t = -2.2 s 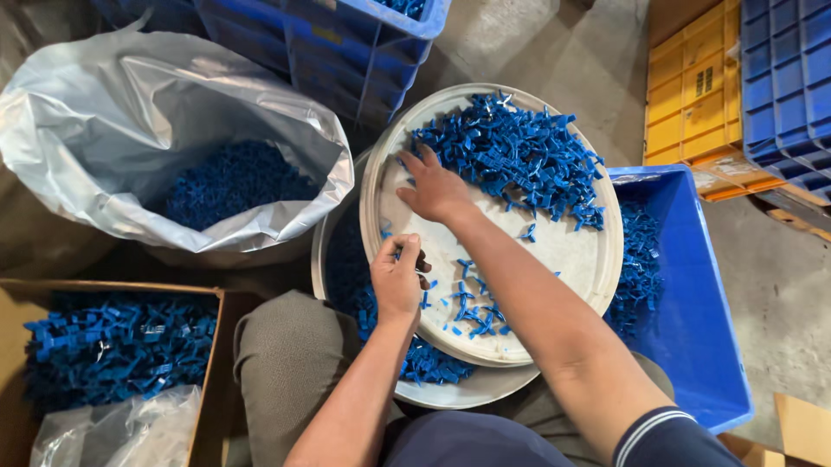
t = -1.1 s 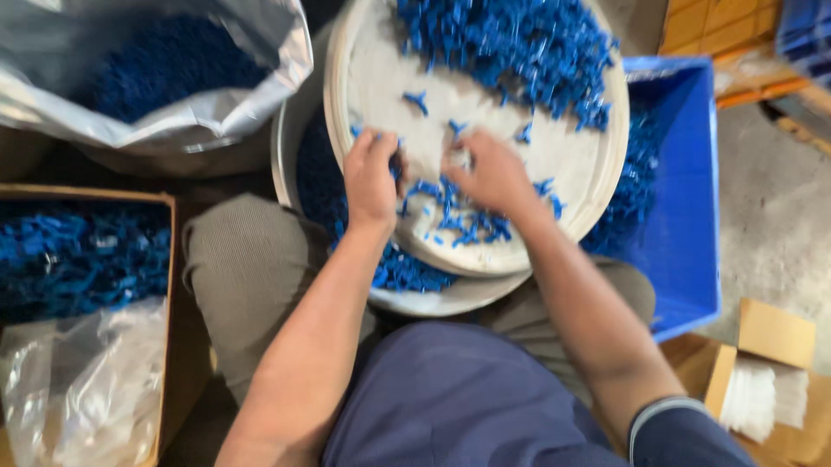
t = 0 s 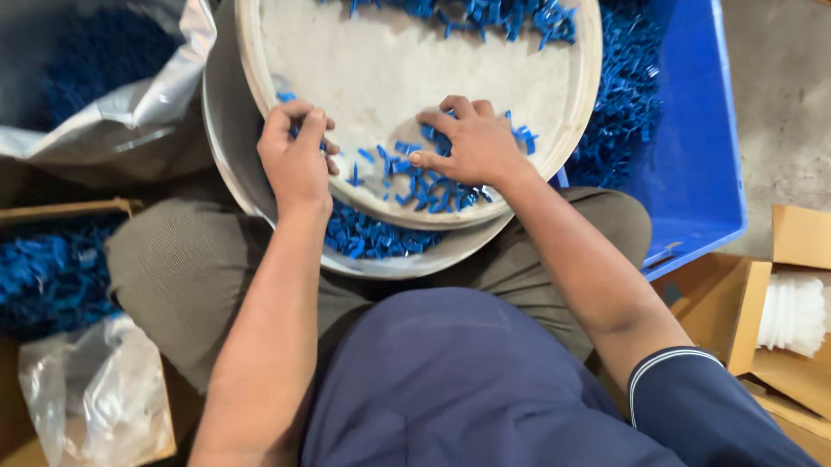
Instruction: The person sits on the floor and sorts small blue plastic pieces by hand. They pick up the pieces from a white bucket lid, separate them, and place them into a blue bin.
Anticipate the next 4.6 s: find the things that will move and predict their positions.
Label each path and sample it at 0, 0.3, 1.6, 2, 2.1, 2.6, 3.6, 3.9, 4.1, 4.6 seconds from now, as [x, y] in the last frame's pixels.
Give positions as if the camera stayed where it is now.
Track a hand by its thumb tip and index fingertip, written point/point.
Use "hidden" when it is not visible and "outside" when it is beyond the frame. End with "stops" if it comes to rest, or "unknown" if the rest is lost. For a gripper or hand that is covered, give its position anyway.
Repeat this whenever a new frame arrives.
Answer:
handful of blue plastic pieces: [309, 134] [290, 109] [285, 105] [288, 106] [284, 106] [285, 103] [293, 108] stops
bunch of blue plastic pieces: [435, 175] [431, 172] [372, 144] [390, 167] [397, 177] [449, 169] [400, 164] [395, 189] [372, 222] hidden
left hand: [320, 111]/[317, 110] [317, 91]/[315, 98] [305, 82]/[304, 85] [308, 83]/[315, 95] [305, 78]/[317, 96] [309, 81]/[315, 92] [314, 84]/[322, 91] [312, 81]/[321, 95] [315, 82]/[319, 94] [313, 86]/[312, 92]
right hand: [420, 157]/[427, 115] [433, 200]/[425, 143] [356, 155]/[352, 125] [376, 199]/[370, 171] [381, 201]/[373, 180] [480, 99]/[484, 78] [398, 197]/[391, 152] [389, 218]/[376, 181] [394, 225]/[372, 208] [380, 171]/[380, 153]

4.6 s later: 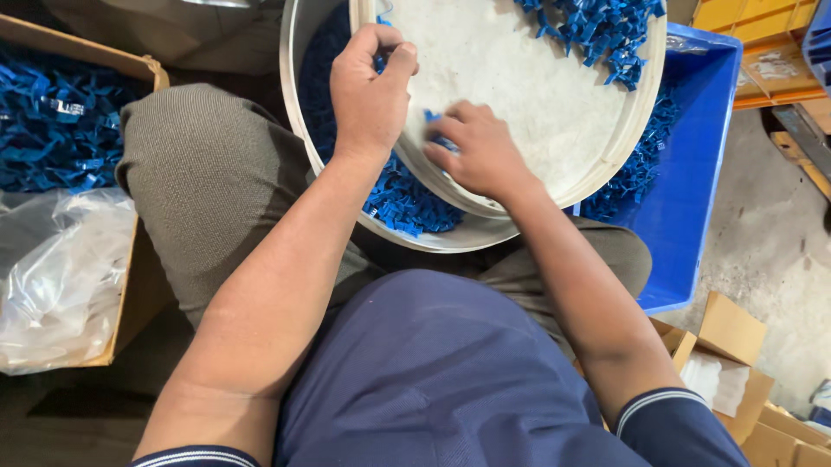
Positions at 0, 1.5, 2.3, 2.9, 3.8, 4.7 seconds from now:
handful of blue plastic pieces: [380, 61] outside hidden hidden hidden hidden
left hand: [411, 48]/[407, 53] outside outside [482, 90]/[486, 54] [515, 85]/[488, 95] [482, 84]/[477, 72]
right hand: [430, 154]/[433, 137] [469, 152]/[465, 134] [637, 96]/[678, 44] [499, 133]/[493, 104] [511, 110]/[512, 96] [544, 132]/[536, 118]

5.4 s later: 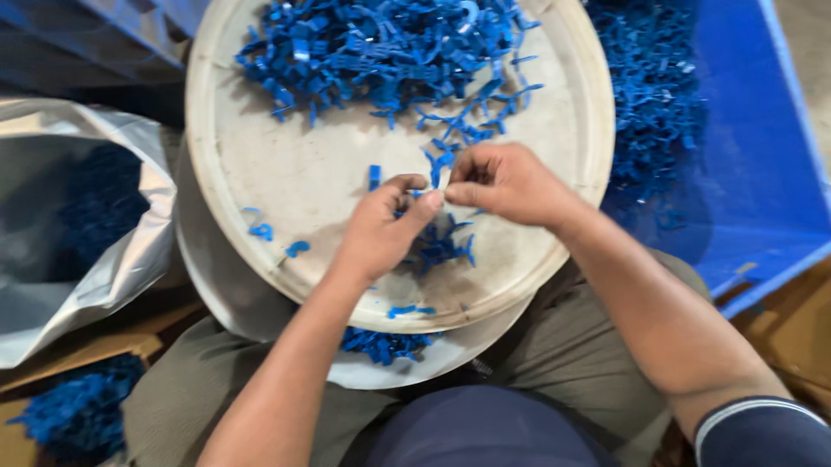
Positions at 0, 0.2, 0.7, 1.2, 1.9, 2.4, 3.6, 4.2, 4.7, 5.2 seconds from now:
handful of blue plastic pieces: [408, 202] [418, 190] [358, 187] [390, 222] [395, 216] [406, 214] [386, 197] [399, 238] [421, 223] [380, 232]
left hand: [435, 200]/[426, 191] [427, 203]/[408, 213] [360, 163]/[363, 171] [396, 188]/[403, 202] [437, 214]/[425, 206] [430, 224]/[422, 207] [397, 188]/[390, 189] [420, 243]/[407, 237] [444, 237]/[438, 229] [389, 191]/[394, 204]
right hand: [449, 195]/[453, 189] [452, 192]/[450, 172] [455, 201]/[440, 181] [453, 210]/[448, 197] [447, 217]/[452, 205] [453, 167]/[450, 159] [429, 260]/[427, 228] [434, 249]/[423, 223] [485, 197]/[471, 156] [468, 148]/[471, 132]

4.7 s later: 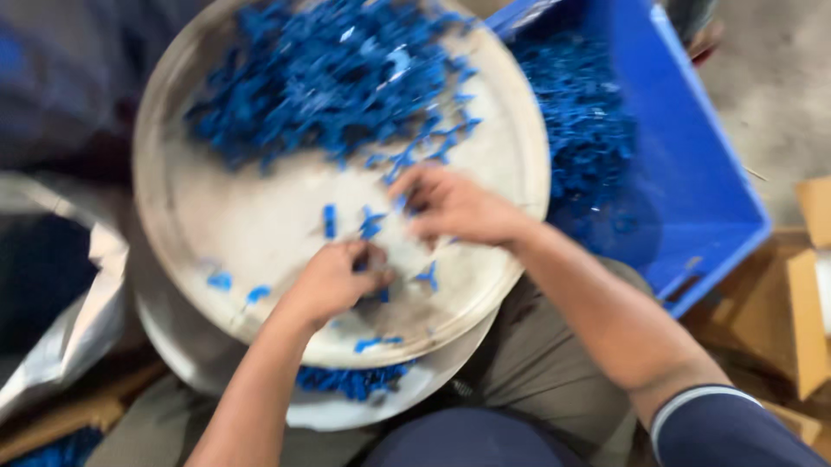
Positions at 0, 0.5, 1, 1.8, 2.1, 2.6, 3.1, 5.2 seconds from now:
handful of blue plastic pieces: [362, 262] [319, 280] [320, 259] [312, 250] [311, 240] [328, 247] [325, 284] [316, 232]
left hand: [386, 272]/[381, 264] [321, 239]/[329, 250] [345, 250]/[337, 259] [342, 243]/[347, 238] [327, 234]/[340, 255] [356, 256]/[348, 280] [331, 252]/[341, 272] [319, 242]/[316, 244]
right hand: [412, 229]/[394, 193] [391, 186]/[392, 171] [397, 199]/[398, 191] [348, 259]/[351, 231] [358, 251]/[361, 249] [407, 270]/[401, 266] [373, 264]/[385, 242] [341, 258]/[334, 240]

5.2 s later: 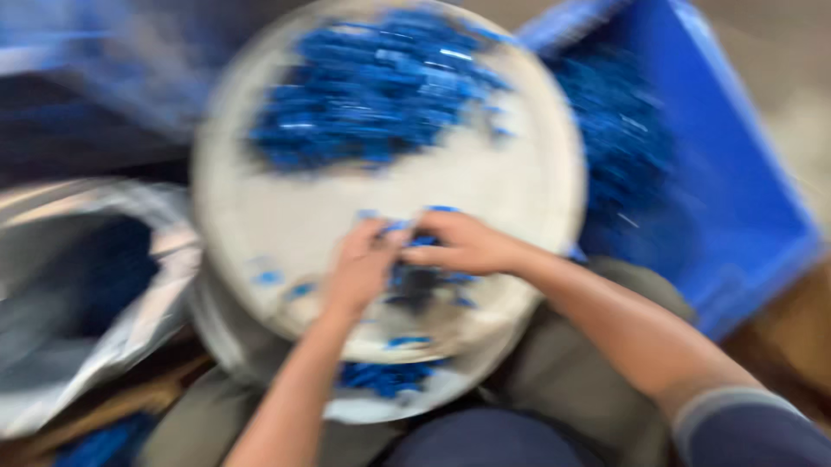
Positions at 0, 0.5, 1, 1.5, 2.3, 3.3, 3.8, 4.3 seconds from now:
handful of blue plastic pieces: [392, 233] [416, 266] [413, 235] [427, 261] [413, 278] [253, 281] hidden hidden
small bunch of blue plastic clips: hidden [474, 275] [474, 275] [474, 275] [474, 275] [431, 255] [498, 252] [455, 247]
left hand: [394, 243]/[391, 244] [414, 240]/[423, 241] [430, 233]/[429, 245] [442, 278]/[422, 282] [409, 300]/[398, 302] [204, 249]/[225, 250] unknown
right hand: [416, 256]/[409, 240] [511, 172]/[518, 144] [469, 251]/[462, 245] [464, 266]/[445, 235] [456, 238]/[451, 230] [384, 273]/[370, 237] [484, 302]/[475, 256] [434, 291]/[434, 268]

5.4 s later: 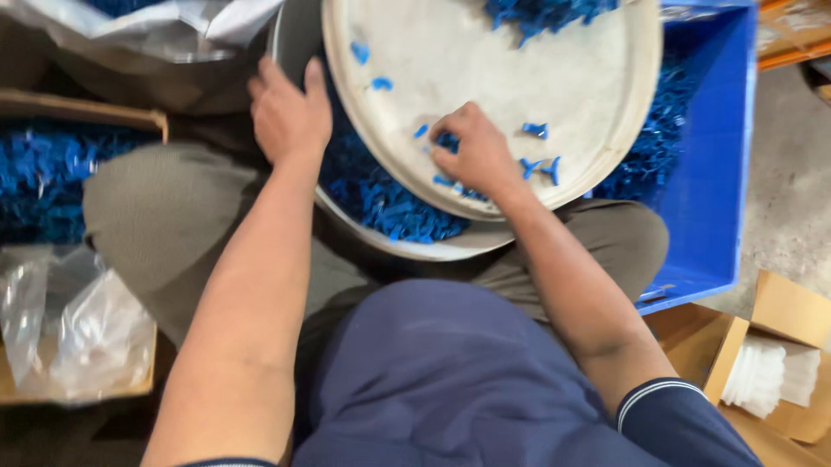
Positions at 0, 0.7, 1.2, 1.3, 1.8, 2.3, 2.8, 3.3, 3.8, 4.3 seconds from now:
small bunch of blue plastic clips: [449, 144] [499, 179] [482, 169] [482, 172] [482, 173] hidden hidden hidden hidden hidden
left hand: [317, 61]/[263, 54] [302, 67]/[249, 63] [318, 70]/[261, 60] [316, 70]/[261, 62] [319, 65]/[280, 77] [321, 66]/[281, 72] [326, 74]/[273, 63] [316, 63]/[253, 58] [293, 58]/[219, 20] [541, 131]/[529, 106]
right hand: [436, 150]/[438, 132] [493, 153]/[503, 122] [467, 179]/[479, 156] [469, 187]/[478, 160] [472, 186]/[473, 166] [462, 180]/[449, 162] [557, 88]/[572, 62] [550, 71]/[583, 5] [543, 129]/[545, 94] [551, 146]/[587, 83]

